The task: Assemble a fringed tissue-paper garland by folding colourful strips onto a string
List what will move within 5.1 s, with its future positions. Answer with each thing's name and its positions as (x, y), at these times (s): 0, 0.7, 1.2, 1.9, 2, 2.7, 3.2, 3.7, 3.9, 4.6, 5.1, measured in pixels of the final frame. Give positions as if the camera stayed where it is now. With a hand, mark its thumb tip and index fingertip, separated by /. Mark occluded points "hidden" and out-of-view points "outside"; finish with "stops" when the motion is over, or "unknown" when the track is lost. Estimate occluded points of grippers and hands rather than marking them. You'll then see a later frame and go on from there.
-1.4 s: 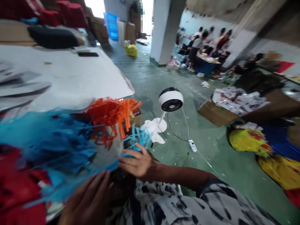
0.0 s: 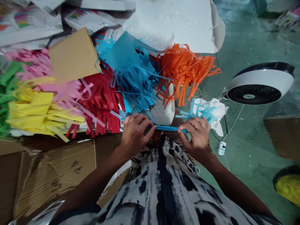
light blue fringed tissue tassel: (166, 128) (167, 129) (168, 129) (168, 130) (168, 130) (167, 128) (168, 133) (166, 148) (161, 165) (169, 138) (166, 140)
left hand: (155, 126)/(152, 126) (150, 134)/(160, 131) (164, 134)/(166, 131) (162, 130)/(159, 129) (161, 129)/(157, 128) (156, 125)/(161, 122) (157, 136)/(162, 135) (166, 145)/(168, 143) (174, 160)/(173, 157) (174, 120)/(166, 118) (183, 120)/(172, 119)
right hand: (178, 130)/(180, 130) (181, 134)/(175, 131) (175, 133)/(174, 131) (176, 131)/(177, 132) (176, 131)/(177, 132) (178, 128)/(178, 126) (178, 133)/(176, 130) (178, 140)/(169, 139) (181, 141)/(178, 141) (182, 114)/(177, 103) (179, 110)/(173, 104)

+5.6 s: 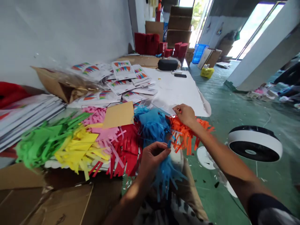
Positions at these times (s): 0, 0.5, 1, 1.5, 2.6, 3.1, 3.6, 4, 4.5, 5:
light blue fringed tissue tassel: (166, 169) (152, 160) (161, 178) (177, 213) (223, 216) (230, 215) (220, 203) (220, 197) (211, 200) (192, 178)
left hand: (171, 150)/(167, 150) (164, 148)/(162, 144) (172, 153)/(172, 154) (180, 166)/(181, 166) (197, 174)/(197, 171) (199, 173)/(198, 175) (199, 174)/(198, 174) (198, 170)/(196, 172) (193, 175)/(190, 184) (183, 170)/(184, 177)
right hand: (176, 109)/(174, 110) (170, 109)/(170, 109) (175, 151)/(177, 150) (184, 164)/(184, 166) (203, 171)/(205, 175) (203, 174)/(204, 174) (203, 173)/(204, 174) (204, 169)/(203, 166) (206, 166)/(207, 169) (189, 168)/(180, 165)

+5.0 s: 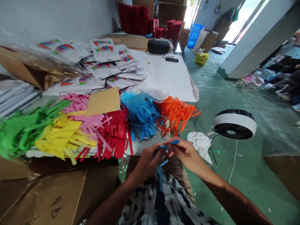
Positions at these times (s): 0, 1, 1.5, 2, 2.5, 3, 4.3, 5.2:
light blue fringed tissue tassel: (164, 150) (179, 109) stops
light blue fringed tissue tassel: hidden (137, 106) (136, 119) (155, 149) (163, 148) (163, 151) (160, 148) (163, 147)
left hand: (166, 148)/(167, 155) (125, 100)/(126, 100) (114, 91)/(132, 83) (133, 147)/(133, 137) (160, 162)/(167, 153) (152, 162)/(159, 156) (151, 146)/(148, 148) (154, 154)/(164, 151)
right hand: (169, 146)/(163, 144) (133, 91)/(139, 98) (143, 94)/(150, 96) (172, 143)/(168, 137) (172, 144)/(172, 134) (179, 160)/(171, 159) (168, 146)/(172, 148) (169, 145)/(170, 140)

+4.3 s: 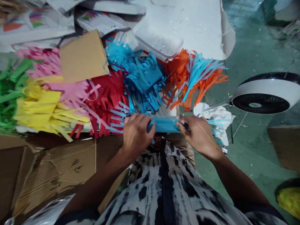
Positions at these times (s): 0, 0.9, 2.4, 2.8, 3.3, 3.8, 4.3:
light blue fringed tissue tassel: (166, 125) (170, 125) (168, 131) (168, 129) (168, 129) (168, 129) (174, 129)
left hand: (155, 122)/(151, 125) (159, 132)/(171, 129) (161, 137)/(165, 136) (158, 128)/(156, 128) (157, 126)/(153, 127) (150, 133)/(160, 132) (166, 136)/(172, 132)
right hand: (177, 123)/(181, 125) (179, 122)/(179, 116) (179, 136)/(175, 132) (181, 130)/(181, 131) (179, 127)/(183, 130) (184, 136)/(177, 132) (185, 138)/(180, 135)

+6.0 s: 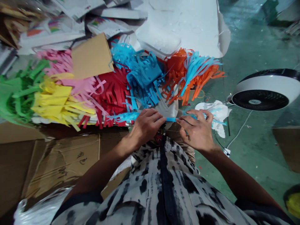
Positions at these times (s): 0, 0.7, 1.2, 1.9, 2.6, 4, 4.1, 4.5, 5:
light blue fringed tissue tassel: (171, 119) (167, 119) (165, 118) (164, 131) (163, 137) (150, 117) (146, 116) (140, 114) (144, 121)
left hand: (162, 122)/(166, 121) (160, 118)/(157, 118) (156, 115)/(152, 114) (158, 135)/(164, 131) (169, 128)/(166, 127) (149, 98)/(146, 101) (145, 97)/(142, 101) (136, 94)/(139, 94) (144, 105)/(145, 108)
right hand: (181, 125)/(175, 122) (175, 118)/(176, 119) (175, 118)/(177, 119) (169, 130)/(166, 130) (170, 120)/(170, 123) (168, 47)/(166, 54) (169, 45)/(170, 50) (167, 47)/(164, 48) (149, 97)/(147, 99)

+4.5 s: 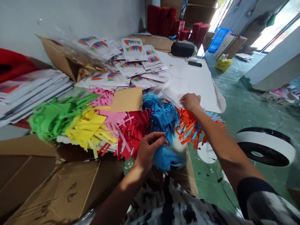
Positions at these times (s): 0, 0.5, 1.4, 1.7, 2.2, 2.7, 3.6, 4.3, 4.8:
light blue fringed tissue tassel: (166, 155) (174, 164) (185, 177) (186, 177) (189, 175) (187, 172) (195, 169) (194, 172) (194, 173)
left hand: (166, 138)/(165, 136) (176, 150)/(173, 151) (193, 171)/(191, 175) (197, 171)/(194, 172) (201, 170)/(196, 171) (200, 165)/(195, 166) (197, 161)/(188, 157) (201, 167)/(192, 158) (197, 172)/(192, 178)
right hand: (183, 101)/(180, 101) (183, 146)/(179, 147) (199, 173)/(198, 176) (199, 171)/(199, 172) (201, 169)/(204, 171) (203, 165)/(204, 166) (212, 169)/(207, 161) (209, 171)/(205, 168) (206, 171)/(201, 170)

